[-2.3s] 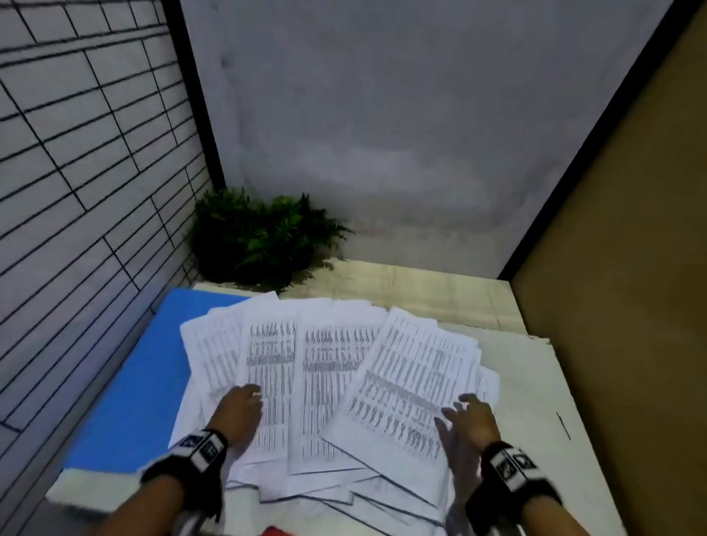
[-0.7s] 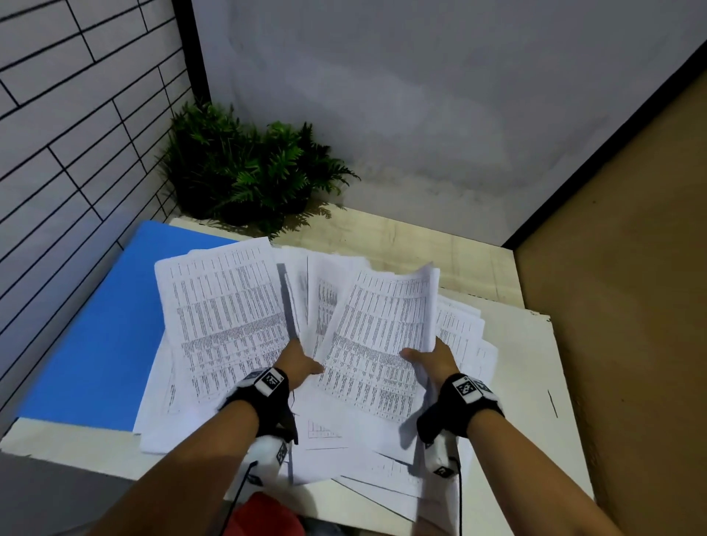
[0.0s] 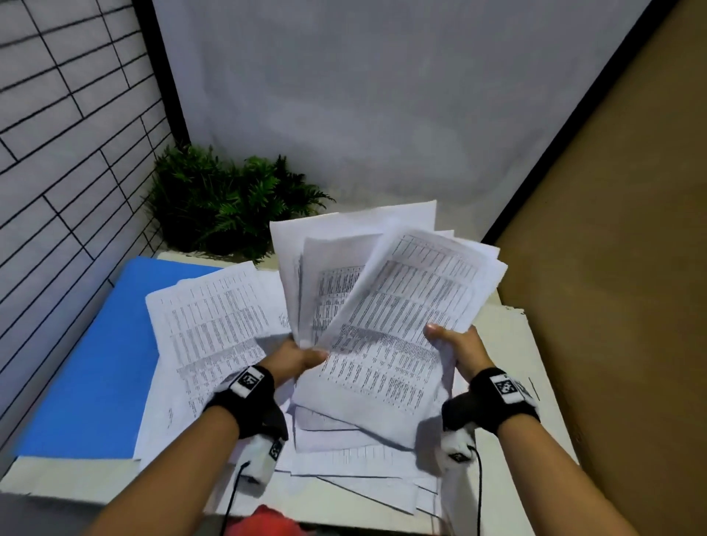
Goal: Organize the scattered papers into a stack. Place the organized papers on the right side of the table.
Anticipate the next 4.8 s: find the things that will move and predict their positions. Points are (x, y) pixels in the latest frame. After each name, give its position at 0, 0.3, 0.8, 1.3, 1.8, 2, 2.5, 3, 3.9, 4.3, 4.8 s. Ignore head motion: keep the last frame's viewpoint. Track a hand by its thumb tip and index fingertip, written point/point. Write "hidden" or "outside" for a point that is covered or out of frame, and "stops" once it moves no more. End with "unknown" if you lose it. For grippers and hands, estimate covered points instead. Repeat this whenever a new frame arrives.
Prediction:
stack of printed white papers: (384, 320) (395, 260) (347, 317) (347, 333) (350, 345) (349, 339) (353, 332) (349, 326) (350, 314) (347, 320) (419, 353)
left hand: (331, 355)/(327, 347) (335, 317)/(320, 302) (311, 314)/(302, 295) (321, 324)/(304, 292) (315, 331)/(311, 299) (309, 310)/(311, 299) (300, 303)/(309, 295) (296, 312)/(307, 305) (295, 332)/(297, 321) (287, 329)/(295, 318) (375, 344)/(372, 346)
right hand: (422, 319)/(429, 309) (422, 308)/(431, 285) (388, 301)/(395, 285) (400, 313)/(388, 286) (401, 314)/(395, 297) (392, 312)/(396, 289) (411, 284)/(405, 284) (404, 311)/(395, 307) (388, 334)/(379, 332) (391, 335)/(383, 330) (473, 359)/(468, 353)

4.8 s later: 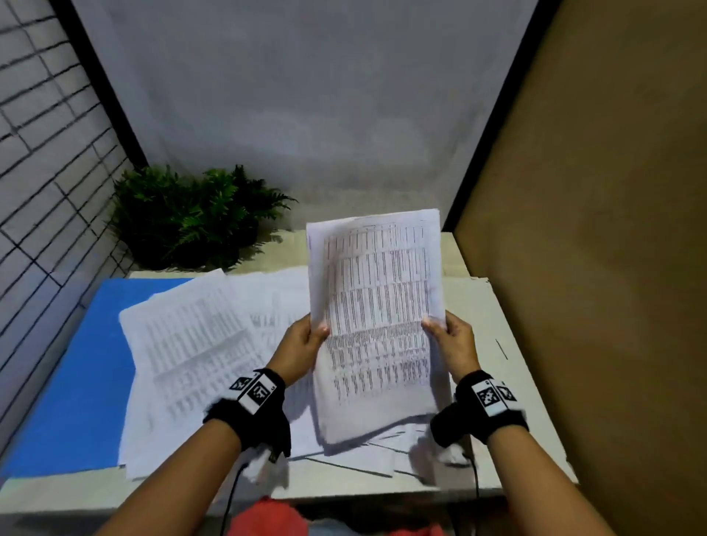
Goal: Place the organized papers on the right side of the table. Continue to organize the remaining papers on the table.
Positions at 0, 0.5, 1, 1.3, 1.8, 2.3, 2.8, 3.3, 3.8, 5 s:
stack of printed white papers: (376, 326) (470, 393) (481, 392) (480, 393) (476, 391) (486, 375) stops
stack of printed white papers: hidden hidden hidden hidden hidden (270, 358) (268, 352) (274, 350) (272, 337) (276, 313)
left hand: (330, 322)/(331, 325) (416, 395)/(418, 389) (435, 388)/(435, 378) (431, 387)/(434, 382) (423, 358)/(419, 340) (233, 360)/(209, 338) (204, 353)/(170, 339) (241, 350)/(211, 343) (242, 341)/(221, 329) (240, 311)/(236, 273)
right hand: (425, 324)/(421, 319) (525, 391)/(518, 386) (530, 389)/(530, 386) (532, 393)/(536, 387) (505, 369)/(522, 359) (375, 351)/(405, 337) (353, 345)/(362, 338) (315, 337)/(343, 332) (308, 344)/(313, 336) (318, 283)/(322, 266)

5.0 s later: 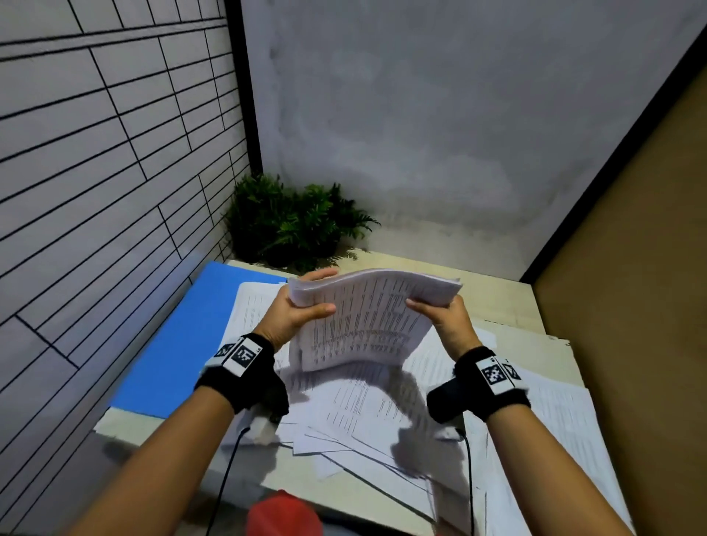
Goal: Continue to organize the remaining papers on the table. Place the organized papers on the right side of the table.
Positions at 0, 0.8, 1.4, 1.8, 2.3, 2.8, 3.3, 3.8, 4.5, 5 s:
stack of printed white papers: (365, 320) (369, 325) (375, 328) (373, 321) (371, 327) (370, 323) (369, 313) (433, 355) (544, 457) (541, 465)
left hand: (343, 310)/(339, 277) (336, 314)/(335, 292) (339, 315)/(338, 288) (345, 299)/(338, 285) (326, 289)/(335, 287) (316, 308)/(327, 300) (316, 311)/(323, 299) (389, 316)/(395, 312) (492, 430)/(487, 422) (501, 432)/(496, 423)
right hand: (403, 303)/(412, 288) (416, 307)/(417, 292) (424, 307)/(419, 291) (411, 301)/(419, 290) (424, 301)/(416, 292) (424, 322)/(414, 312) (418, 323)/(410, 309) (493, 354)/(488, 353) (611, 465)/(608, 458) (620, 480)/(622, 477)

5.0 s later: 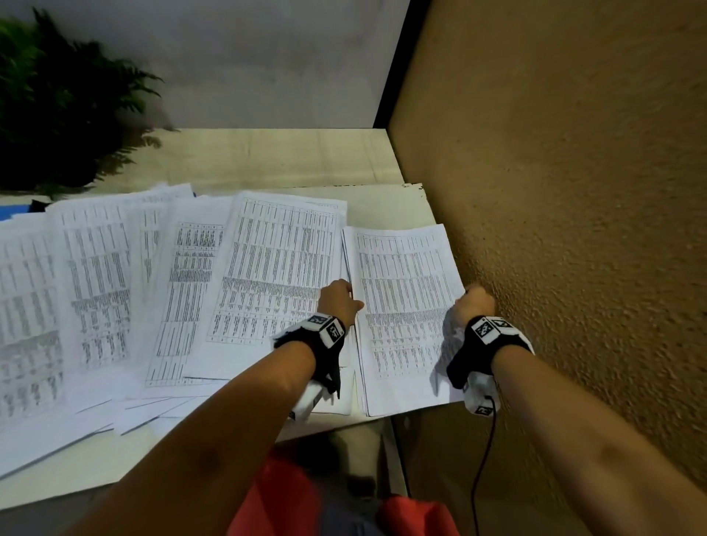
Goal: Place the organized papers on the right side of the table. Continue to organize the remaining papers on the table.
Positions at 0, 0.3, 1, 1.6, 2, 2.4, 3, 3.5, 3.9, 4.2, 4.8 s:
stack of printed white papers: (405, 315) (404, 316) (421, 302) stops
stack of printed white papers: (265, 285) (265, 285) (264, 288) (239, 289) (235, 283) (238, 246) (156, 226) (122, 254) (137, 233) (164, 225) (378, 265)
left hand: (363, 304)/(358, 297) (353, 307)/(355, 312) (194, 295)/(180, 279) (163, 297)/(133, 288) (197, 291)/(185, 281) (187, 290)/(189, 275) (107, 241)/(86, 206) (42, 232)/(23, 206) (56, 222)/(59, 202) (104, 258)/(118, 251) (324, 283)/(328, 268)
right hand: (466, 303)/(468, 299) (460, 301)/(457, 303) (326, 278)/(336, 272) (302, 279)/(311, 272) (291, 275)/(302, 248) (283, 264)/(296, 252) (232, 222)/(237, 200) (190, 221)/(186, 197) (197, 225)/(200, 206) (218, 253)/(225, 243) (428, 270)/(423, 258)

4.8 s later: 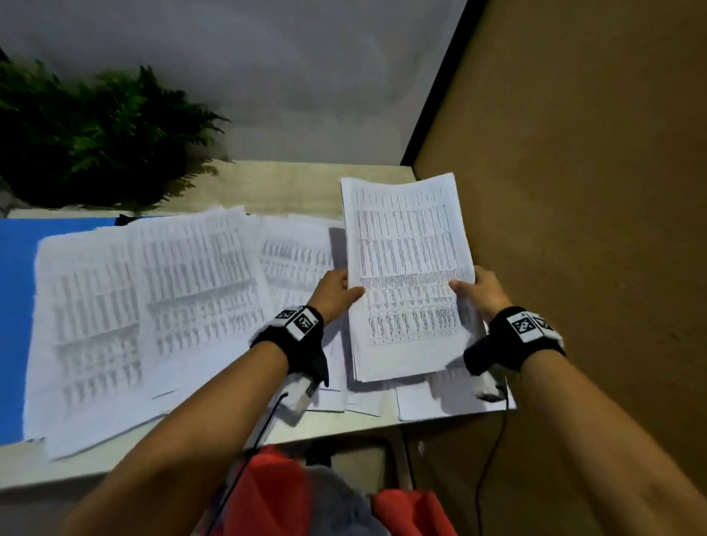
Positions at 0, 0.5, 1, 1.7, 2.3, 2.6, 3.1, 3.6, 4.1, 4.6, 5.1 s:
stack of printed white papers: (409, 276) (454, 306) (447, 312) (358, 364) stops
stack of printed white papers: (237, 293) (237, 293) (237, 293) (237, 293) (234, 293) (257, 289) (269, 275) (269, 216) (251, 171) (232, 246) (209, 211)
left hand: (361, 290)/(363, 278) (399, 332)/(389, 325) (383, 335)/(381, 326) (327, 290)/(318, 282) (154, 303)/(116, 288) (206, 296)/(197, 278) (225, 276)/(207, 261) (224, 259)/(217, 245) (187, 212)/(176, 184) (155, 213)/(135, 181) (107, 187)/(107, 165)
right hand: (452, 283)/(447, 272) (473, 327)/(475, 322) (466, 330)/(490, 316) (413, 284)/(419, 271) (313, 287)/(328, 278) (293, 272)/(313, 272) (312, 285)/(322, 288) (329, 214)/(333, 220) (295, 207)/(298, 171) (275, 222)/(274, 199) (257, 193)/(258, 178)

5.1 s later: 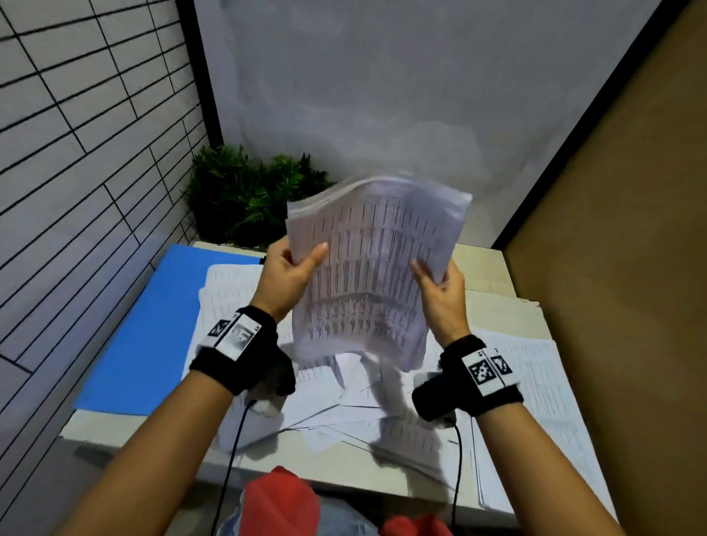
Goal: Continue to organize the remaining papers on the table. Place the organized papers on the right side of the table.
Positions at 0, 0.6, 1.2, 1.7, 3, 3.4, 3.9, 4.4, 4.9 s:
stack of printed white papers: (370, 271) (365, 254) (350, 300) (343, 298) (333, 285) (330, 280) (324, 274) (394, 262) (530, 392)
left hand: (323, 246)/(324, 232) (321, 237)/(328, 225) (322, 285)/(318, 268) (309, 291)/(308, 274) (298, 280)/(302, 273) (294, 275)/(299, 268) (293, 271)/(295, 262) (346, 277)/(350, 266) (478, 390)/(469, 383)
right hand: (410, 264)/(412, 253) (396, 254)/(400, 241) (390, 288)/(395, 275) (389, 285)/(392, 275) (415, 276)/(403, 265) (400, 274)/(393, 275) (379, 279)/(384, 259) (453, 281)/(448, 280) (594, 399)/(585, 391)

